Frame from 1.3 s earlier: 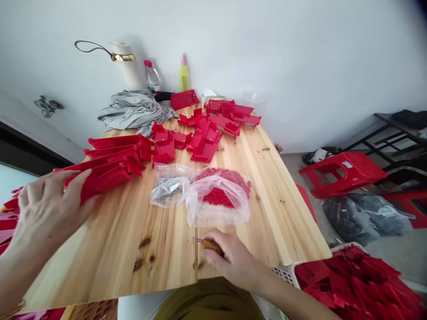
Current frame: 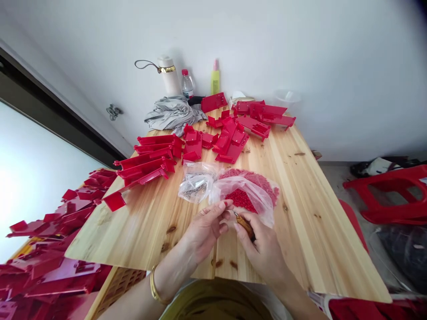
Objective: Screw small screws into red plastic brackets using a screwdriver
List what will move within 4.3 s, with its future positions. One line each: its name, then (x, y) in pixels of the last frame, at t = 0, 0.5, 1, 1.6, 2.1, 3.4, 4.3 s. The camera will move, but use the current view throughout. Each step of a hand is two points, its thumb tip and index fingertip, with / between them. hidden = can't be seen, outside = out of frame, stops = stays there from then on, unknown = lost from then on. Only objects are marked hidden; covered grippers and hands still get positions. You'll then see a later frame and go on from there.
wooden-handled screwdriver: (245, 225) (239, 223) (239, 219) (231, 216) (225, 213) (224, 202) (234, 203)
red plastic bracket: (193, 145) (193, 145) (193, 145) (193, 145) (193, 145) (193, 144) (198, 108)
left hand: (225, 204)/(230, 203) (228, 211)/(230, 208) (207, 203)/(213, 201) (200, 192)/(203, 191) (201, 191)/(204, 191) (190, 141)/(192, 142) (183, 106)/(188, 105)
right hand: (238, 224)/(234, 216) (234, 223)/(229, 218) (232, 218)/(230, 221) (225, 217)/(224, 220) (218, 212)/(218, 213) (217, 203)/(215, 202) (228, 203)/(223, 201)

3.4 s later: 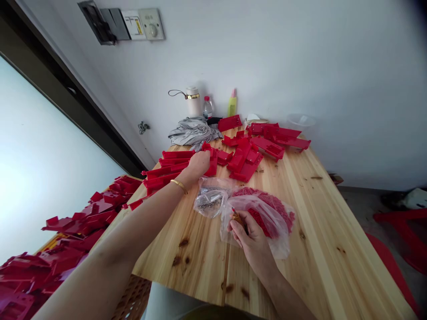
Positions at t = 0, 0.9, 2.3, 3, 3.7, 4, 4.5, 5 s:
wooden-handled screwdriver: (239, 220) (249, 222) (228, 224) (212, 293) (277, 264) (279, 260) (271, 255) (270, 262)
red plastic bracket: (210, 160) (220, 132) (228, 200) (159, 202) (164, 208) stops
left hand: (208, 158)/(209, 158) (208, 130)/(212, 129) (210, 217)/(218, 206) (153, 214)/(159, 204) (253, 223)/(253, 222) (254, 221)/(258, 221) (253, 237)/(255, 236) (257, 246)/(254, 245)
right hand: (232, 220)/(229, 219) (244, 221)/(238, 219) (219, 219)/(221, 227) (202, 302)/(201, 301) (269, 258)/(265, 259) (271, 257)/(267, 257) (263, 254)/(259, 248) (260, 259)/(256, 255)

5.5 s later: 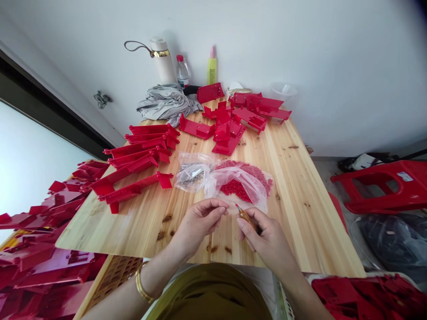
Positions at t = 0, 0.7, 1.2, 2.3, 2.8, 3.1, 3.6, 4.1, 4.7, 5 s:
wooden-handled screwdriver: (248, 219) (235, 211) (219, 206) (234, 200) (230, 209) (235, 207) (245, 200) (229, 201) (219, 199) (216, 204)
red plastic bracket: (196, 128) (196, 128) (196, 128) (196, 128) (197, 121) (198, 117) (197, 131) (210, 179) (212, 186) (210, 183)
left hand: (226, 209)/(227, 210) (193, 181)/(198, 182) (200, 182)/(200, 189) (207, 151)/(208, 145) unknown
right hand: (238, 219)/(238, 225) (227, 211)/(228, 218) (212, 206)/(212, 207) (226, 201)/(223, 196) (225, 211)/(217, 208) (230, 209)/(220, 206) (237, 200)/(231, 195) (225, 203)/(220, 196) (223, 204)/(221, 199) (210, 198)/(212, 209)

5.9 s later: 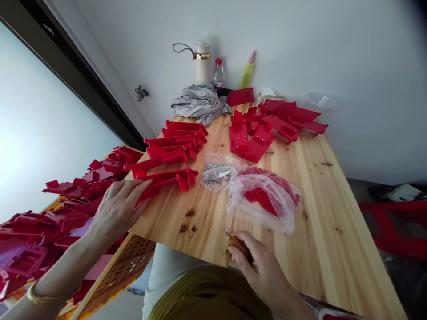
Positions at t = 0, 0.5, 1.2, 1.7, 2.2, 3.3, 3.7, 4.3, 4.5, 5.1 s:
wooden-handled screwdriver: (239, 246) (286, 231) (279, 229) (264, 227) (258, 226) (255, 231) (256, 232) (258, 234) (258, 233) (254, 229)
left hand: (146, 199)/(151, 183) (252, 203)/(258, 204) (261, 201)/(259, 199) (246, 201)/(247, 202) (243, 208)/(244, 209) (239, 214)/(236, 202) (240, 215)/(242, 211) (240, 215)/(241, 212) (241, 217)/(243, 214) (244, 216)/(247, 217)
right hand: (233, 247)/(230, 244) (279, 230)/(273, 228) (274, 228)/(266, 225) (258, 227)/(252, 219) (253, 227)/(247, 218) (250, 231)/(245, 225) (250, 232)/(246, 226) (252, 233)/(247, 226) (251, 232)/(248, 227) (249, 228)/(242, 222)

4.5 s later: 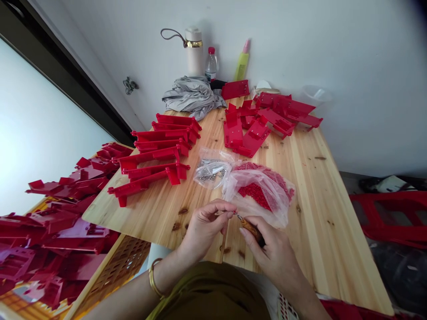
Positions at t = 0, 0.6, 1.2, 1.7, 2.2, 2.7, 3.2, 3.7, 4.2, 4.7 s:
wooden-handled screwdriver: (252, 229) (248, 226) (251, 226) (251, 229) (246, 232) (237, 226) (253, 222) (273, 218) (285, 213) (263, 211)
red plastic bracket: (233, 129) (233, 129) (233, 129) (233, 129) (233, 129) (233, 129) (233, 129) (238, 121) (237, 122) (239, 183)
left hand: (234, 214)/(237, 211) (238, 213)/(240, 214) (212, 213)/(215, 211) (212, 212)/(215, 212) (213, 212)/(215, 214) (225, 209)/(223, 211) (241, 208)/(239, 204) (249, 129)/(241, 131) (244, 140)/(242, 126) (245, 204)/(246, 188)
right hand: (245, 229)/(242, 223) (242, 224)/(236, 219) (244, 225)/(241, 225) (245, 227)/(241, 227) (240, 230)/(235, 228) (232, 226)/(227, 219) (247, 222)/(240, 217) (270, 217)/(257, 213) (278, 211)/(265, 204) (258, 210)/(250, 203)

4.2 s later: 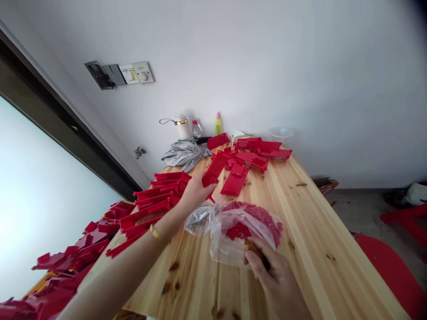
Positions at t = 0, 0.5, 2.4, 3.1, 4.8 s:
wooden-handled screwdriver: (256, 252) (238, 254) hidden hidden hidden
red plastic bracket: (213, 171) (220, 226) (135, 256) (154, 237) outside
stack of red plastic brackets: (160, 195) (160, 195) (158, 209) (156, 215) outside
left hand: (217, 186)/(215, 175) (220, 248)/(222, 231) (108, 257)/(126, 247) (127, 238)/(141, 232) outside
right hand: (247, 250)/(240, 245) (233, 252)/(226, 246) (156, 196)/(162, 179) (154, 200)/(163, 187) outside/(45, 317)

